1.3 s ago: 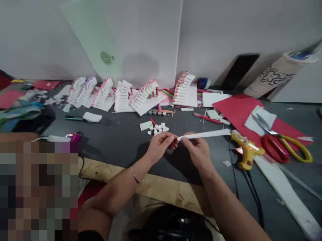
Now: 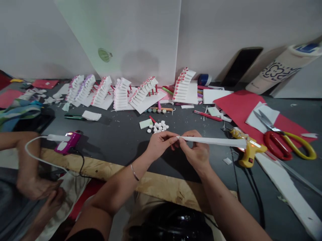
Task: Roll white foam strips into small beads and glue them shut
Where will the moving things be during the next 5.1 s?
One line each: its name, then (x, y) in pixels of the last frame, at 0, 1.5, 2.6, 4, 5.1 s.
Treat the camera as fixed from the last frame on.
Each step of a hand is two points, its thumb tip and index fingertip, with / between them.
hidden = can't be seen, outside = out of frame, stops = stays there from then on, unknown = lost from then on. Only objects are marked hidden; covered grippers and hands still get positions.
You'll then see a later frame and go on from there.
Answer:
white foam strip: (211, 141) (206, 146) (201, 150) (200, 143) (197, 148)
left hand: (180, 139)/(180, 139) (178, 139)/(176, 138) (176, 138)/(176, 138) stops

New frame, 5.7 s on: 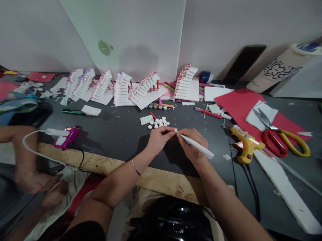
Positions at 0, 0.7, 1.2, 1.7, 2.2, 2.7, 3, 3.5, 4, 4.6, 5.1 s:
white foam strip: (195, 144) (195, 141) (197, 141) (193, 135) (177, 131) (175, 131) (175, 130) stops
right hand: (179, 134)/(177, 136) (180, 133)/(178, 133) (180, 135)/(178, 134) (218, 125)/(206, 121) (180, 131)/(178, 132) (178, 133)/(176, 136) (178, 133)/(176, 135) (180, 133)/(178, 133) stops

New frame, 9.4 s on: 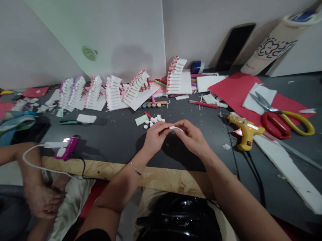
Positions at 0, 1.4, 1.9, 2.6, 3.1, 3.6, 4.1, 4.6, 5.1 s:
right hand: (174, 129)/(175, 130) (175, 128)/(175, 132) (175, 129)/(176, 134) (174, 130)/(173, 132) (175, 128)/(173, 131) (174, 129)/(174, 133) (175, 129)/(175, 133) (174, 127)/(179, 135) (174, 126)/(177, 136)

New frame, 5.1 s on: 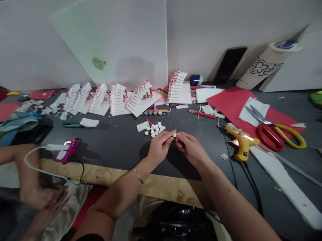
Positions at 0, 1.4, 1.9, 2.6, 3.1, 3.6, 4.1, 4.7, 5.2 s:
right hand: (175, 134)/(178, 143) (176, 135)/(177, 136) (175, 140)/(173, 140) (174, 139)/(176, 138) (173, 138)/(175, 138) (173, 138)/(174, 138) (174, 138)/(175, 138) (174, 136)/(173, 137) (176, 136)/(176, 140)

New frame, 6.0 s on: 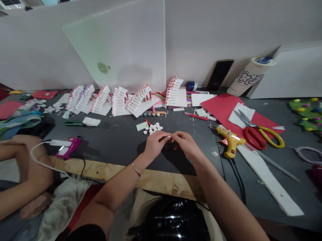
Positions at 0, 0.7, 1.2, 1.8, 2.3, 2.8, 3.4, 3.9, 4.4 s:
white foam strip: (170, 137) (162, 127) (151, 133) (146, 131) (149, 132) stops
yellow hot glue gun: (231, 141) (229, 140) (235, 142) (187, 132) (175, 144) stops
left hand: (169, 137)/(171, 137) (162, 128)/(162, 127) (148, 132)/(148, 131) (146, 131)/(146, 133) (148, 131)/(148, 133) (151, 133)/(151, 134) (149, 134)/(150, 134) (150, 133)/(150, 134) (147, 134)/(149, 135)
right hand: (170, 135)/(172, 140) (230, 145)/(232, 151) (224, 146)/(228, 147) (175, 140)/(178, 139) (164, 149)/(165, 148) (164, 150)/(165, 148) unknown

